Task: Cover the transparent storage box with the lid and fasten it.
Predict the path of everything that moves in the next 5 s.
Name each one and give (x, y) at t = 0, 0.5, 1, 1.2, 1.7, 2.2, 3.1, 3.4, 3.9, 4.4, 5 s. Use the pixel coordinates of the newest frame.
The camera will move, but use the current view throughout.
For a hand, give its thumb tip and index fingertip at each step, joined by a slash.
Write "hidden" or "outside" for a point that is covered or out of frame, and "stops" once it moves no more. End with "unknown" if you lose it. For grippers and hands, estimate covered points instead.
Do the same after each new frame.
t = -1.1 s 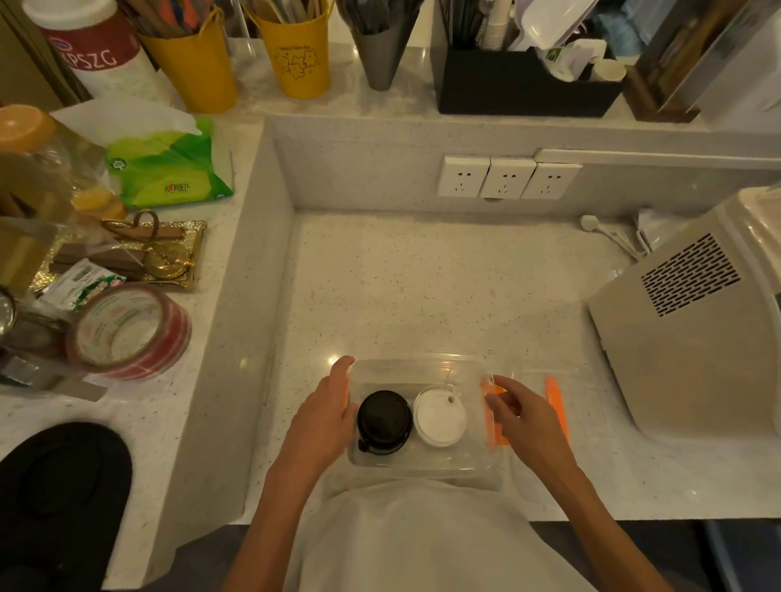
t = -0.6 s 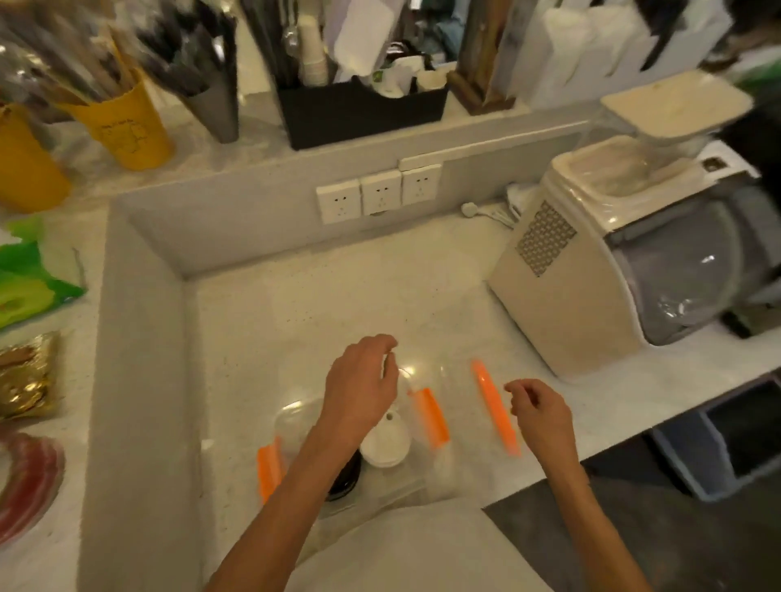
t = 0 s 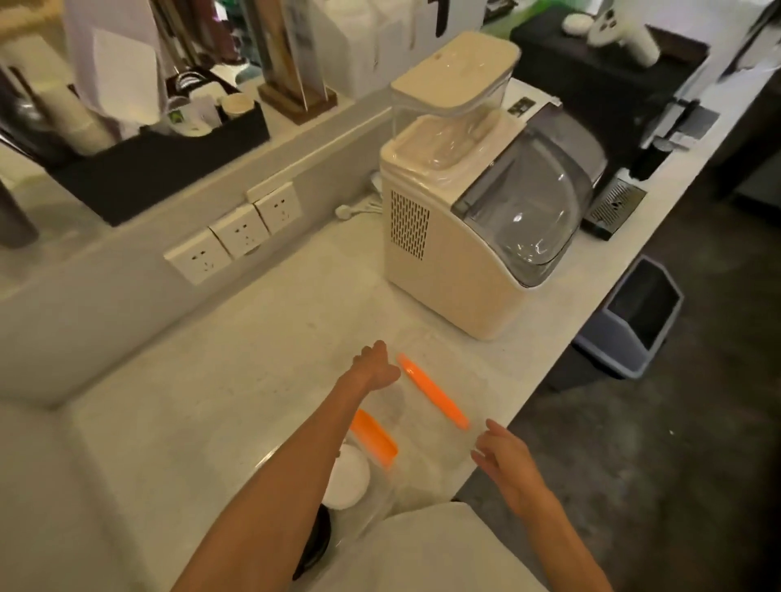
clear lid with orange handle: (430, 395) (328, 397) (281, 508) (295, 504) (302, 509) (304, 503) (295, 491) (294, 493) (291, 491) (287, 488) (277, 476)
clear storage box with orange latches: (332, 494) (332, 494) (332, 494) (332, 494) (331, 500) (332, 495) (326, 484) (325, 485) (323, 484) (320, 480) (310, 470)
left hand: (395, 368)/(380, 348) (270, 427)/(253, 426) (231, 589)/outside (237, 580)/(233, 582) (256, 590)/(238, 586) (247, 570)/(211, 570) (225, 551)/(230, 551) (223, 553)/(209, 543) (224, 553)/(209, 545) (224, 548)/(213, 535) (303, 545)/(262, 501)
right hand: (479, 445)/(487, 429) (404, 378)/(400, 358) (342, 429)/(326, 416) (363, 433)/(350, 418) (368, 439)/(355, 421) (364, 434)/(355, 430) (350, 423)/(354, 402) (347, 439)/(350, 400) (346, 426)/(346, 400) (347, 435)/(340, 398) (358, 502)/(330, 454)

